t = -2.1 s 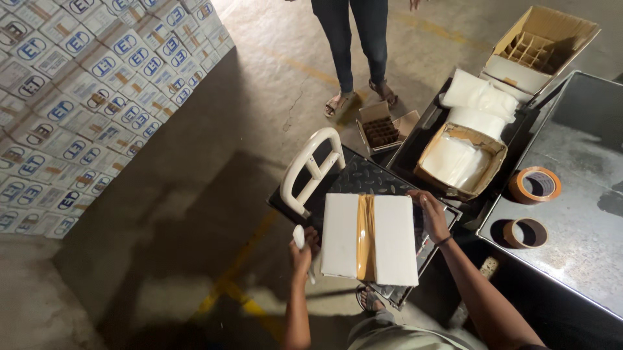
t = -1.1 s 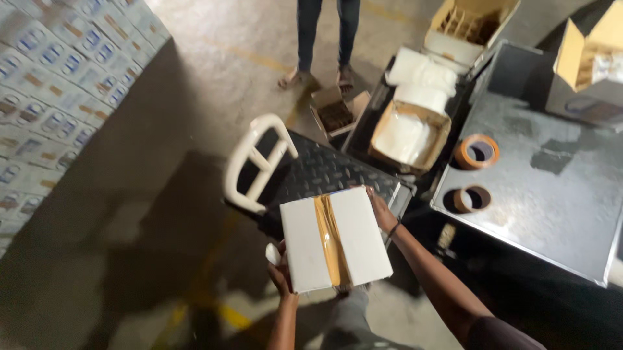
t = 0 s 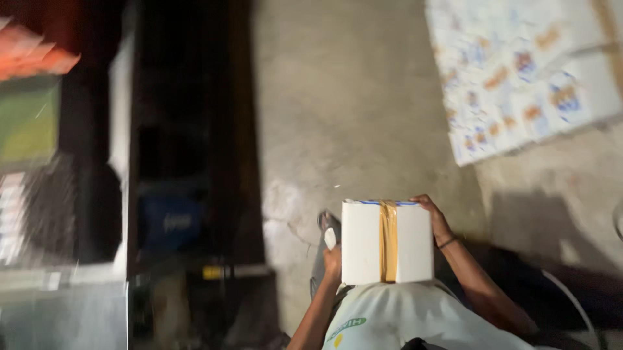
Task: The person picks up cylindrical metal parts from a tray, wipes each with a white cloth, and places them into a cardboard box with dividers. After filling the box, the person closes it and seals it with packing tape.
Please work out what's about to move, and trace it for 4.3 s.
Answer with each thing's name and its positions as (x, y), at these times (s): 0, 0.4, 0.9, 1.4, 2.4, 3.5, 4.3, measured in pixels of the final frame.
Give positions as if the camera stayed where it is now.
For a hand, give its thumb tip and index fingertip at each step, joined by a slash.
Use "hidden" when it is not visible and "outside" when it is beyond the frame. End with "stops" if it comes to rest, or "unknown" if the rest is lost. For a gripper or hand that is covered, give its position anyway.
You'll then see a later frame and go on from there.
white taped carton: (387, 242) (382, 161) (376, 42) outside hidden hidden hidden
folded bundle of white plastic bags: (330, 240) (334, 150) (327, 46) outside (386, 38) hidden (205, 345)
left hand: (341, 237)/(347, 240) (346, 147)/(355, 154) (339, 42)/(345, 48) outside (380, 28)/(377, 29) (329, 243)/(338, 243) (195, 325)/(196, 333)
right hand: (417, 195)/(407, 195) (423, 117)/(414, 116) outside outside outside (199, 246)/(199, 248) outside

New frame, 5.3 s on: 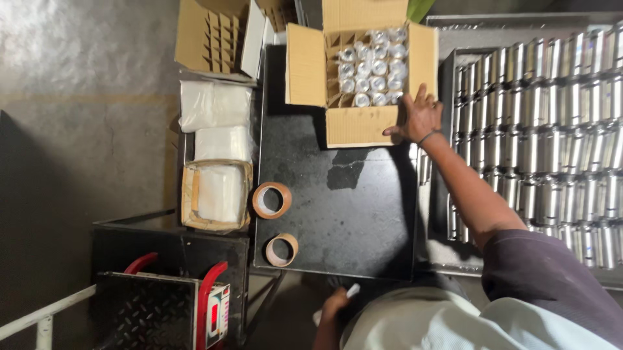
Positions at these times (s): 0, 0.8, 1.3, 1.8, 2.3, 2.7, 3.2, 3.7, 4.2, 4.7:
folded bundle of white plastic bags: (336, 303) (321, 249) (328, 254) (328, 237) (328, 247) (380, 257) (374, 245) (367, 238) (389, 243) (369, 257)
open divided cardboard box of metal parts: (365, 71) (384, 158) (380, 216) (381, 217) (381, 218) (392, 229) stops
clear plastic bag: hidden hidden hidden hidden hidden hidden (415, 255) (393, 236) (414, 238) (403, 263)
shiny metal cylinder: hidden hidden hidden hidden hidden hidden hidden hidden (444, 249) (408, 271)
left hand: (354, 299)/(352, 296) (333, 250)/(329, 227) (342, 265)/(323, 231) (340, 245)/(336, 231) (334, 231)/(338, 220) (385, 239)/(391, 230) (395, 235)/(392, 235) (381, 240)/(373, 240) (406, 244)/(400, 241) (381, 243)/(386, 244)
right hand: (386, 136)/(406, 95) (396, 207)/(406, 197) (405, 273)/(416, 264) (407, 269)/(417, 259) (412, 264)/(415, 257) (412, 247)/(413, 244) (424, 244)/(425, 240) (478, 257)/(507, 235) (467, 253)/(444, 250) (412, 251)/(394, 252)

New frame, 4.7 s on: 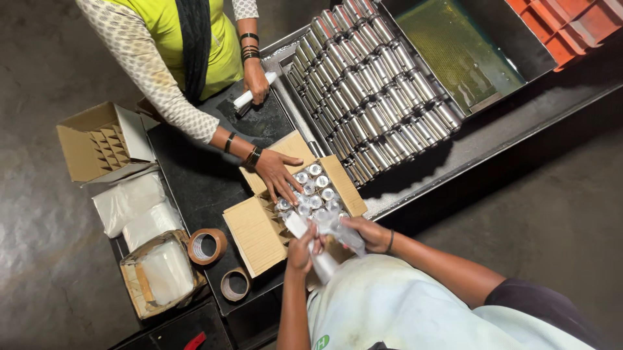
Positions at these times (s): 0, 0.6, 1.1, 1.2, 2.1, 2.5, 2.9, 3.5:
folded bundle of white plastic bags: (310, 243) (301, 270) (289, 277) (289, 277) (291, 274) (291, 275) (290, 274) (298, 260)
clear plastic bag: (341, 231) (334, 249) (338, 256) (337, 256) (339, 254) (341, 254) (351, 248) hidden
left hand: (312, 225)/(318, 225) (310, 251)/(310, 255) (293, 252)/(292, 258) (293, 252)/(292, 258) (296, 249)/(295, 255) (296, 252)/(293, 256) (294, 257)/(286, 253) (305, 248)/(290, 227)
right hand: (341, 218)/(333, 229) (348, 249)/(337, 244) (353, 254)/(343, 248) (352, 253)/(343, 248) (353, 252)/(343, 247) (358, 254)/(348, 246) (361, 243)/(351, 240) (304, 243)/(298, 232)

